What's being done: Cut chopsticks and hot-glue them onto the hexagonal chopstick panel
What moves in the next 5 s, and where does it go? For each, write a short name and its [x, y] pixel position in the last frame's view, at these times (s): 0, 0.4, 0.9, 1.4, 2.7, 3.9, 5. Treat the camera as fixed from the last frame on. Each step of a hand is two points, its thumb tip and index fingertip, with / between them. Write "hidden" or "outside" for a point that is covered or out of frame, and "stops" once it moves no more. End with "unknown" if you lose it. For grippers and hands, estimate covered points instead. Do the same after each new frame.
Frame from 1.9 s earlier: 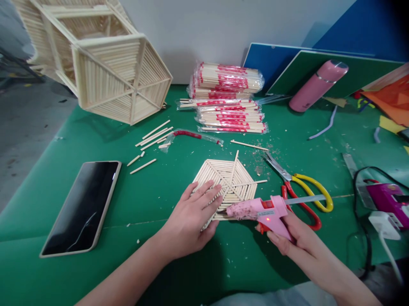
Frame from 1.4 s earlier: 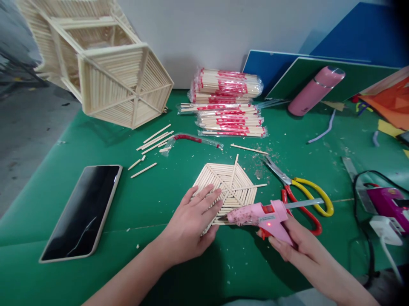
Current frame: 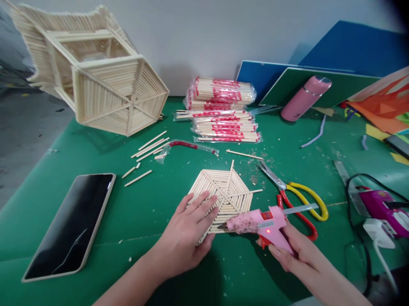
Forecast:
pink hot glue gun: [265, 224] [311, 206] [275, 224] [271, 223] [265, 221] [264, 220] [262, 220]
right hand: [273, 246]/[262, 222] [312, 230]/[316, 240] [280, 247]/[271, 243] [274, 245]/[265, 240] [268, 243]/[256, 229] [268, 240]/[260, 238] [266, 241]/[256, 233]

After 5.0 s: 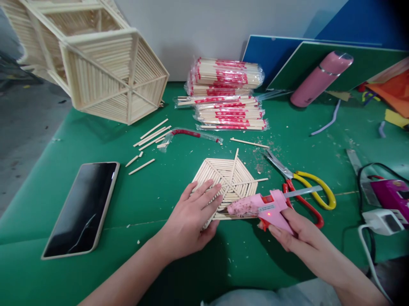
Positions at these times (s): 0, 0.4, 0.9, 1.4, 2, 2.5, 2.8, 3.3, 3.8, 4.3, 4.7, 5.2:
pink hot glue gun: [266, 207] [271, 209] [264, 207] [269, 207] [271, 210] [269, 207] [268, 208] [264, 208] [266, 207] [277, 207] [269, 208] [263, 209]
right hand: [270, 227]/[260, 220] [276, 229]/[266, 223] [268, 227]/[260, 222] [274, 228]/[266, 224] [275, 228]/[269, 228] [275, 227]/[269, 226] [273, 228]/[266, 225] [270, 228]/[261, 223] [271, 227]/[264, 225] [282, 228]/[272, 226] [276, 230]/[271, 227] [271, 232]/[258, 213]

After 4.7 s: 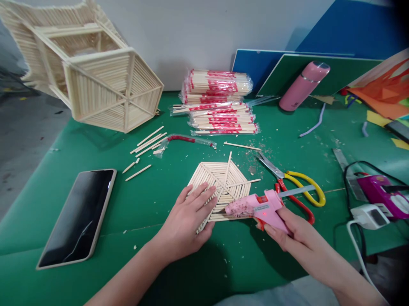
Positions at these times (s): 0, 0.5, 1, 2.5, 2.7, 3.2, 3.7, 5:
pink hot glue gun: [261, 207] [256, 209] [254, 206] [272, 205] [285, 206] [339, 165] [312, 166] [317, 180]
left hand: [209, 220]/[220, 201] [210, 219]/[219, 201] [206, 218]/[220, 200] [206, 217]/[221, 198] [206, 217]/[221, 198] [210, 219]/[221, 201] [215, 224]/[223, 198] [171, 227]/[179, 219]
right hand: [267, 228]/[263, 226] [262, 230]/[251, 213] [264, 226]/[253, 204] [278, 225]/[264, 207] [292, 227]/[278, 208] [334, 179]/[329, 178] [314, 173]/[322, 169] [241, 220]/[236, 214]

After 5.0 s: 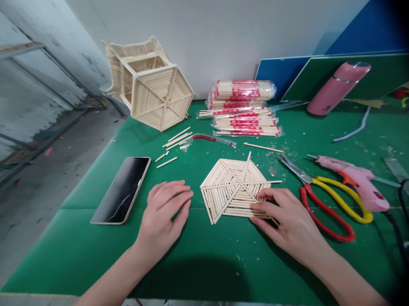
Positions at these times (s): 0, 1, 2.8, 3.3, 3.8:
pink hot glue gun: [353, 178] [353, 178] hidden hidden [254, 229]
left hand: [189, 205]/[197, 199] [205, 220]/[213, 217] [205, 220]/[212, 217] stops

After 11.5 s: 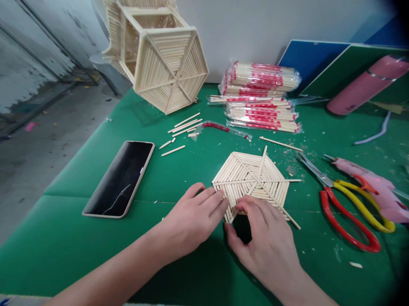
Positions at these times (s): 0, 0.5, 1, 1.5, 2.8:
left hand: [219, 215]/[228, 203] [219, 215]/[228, 206] [222, 211]/[230, 203] [221, 209]/[226, 206] [226, 217]/[232, 212]

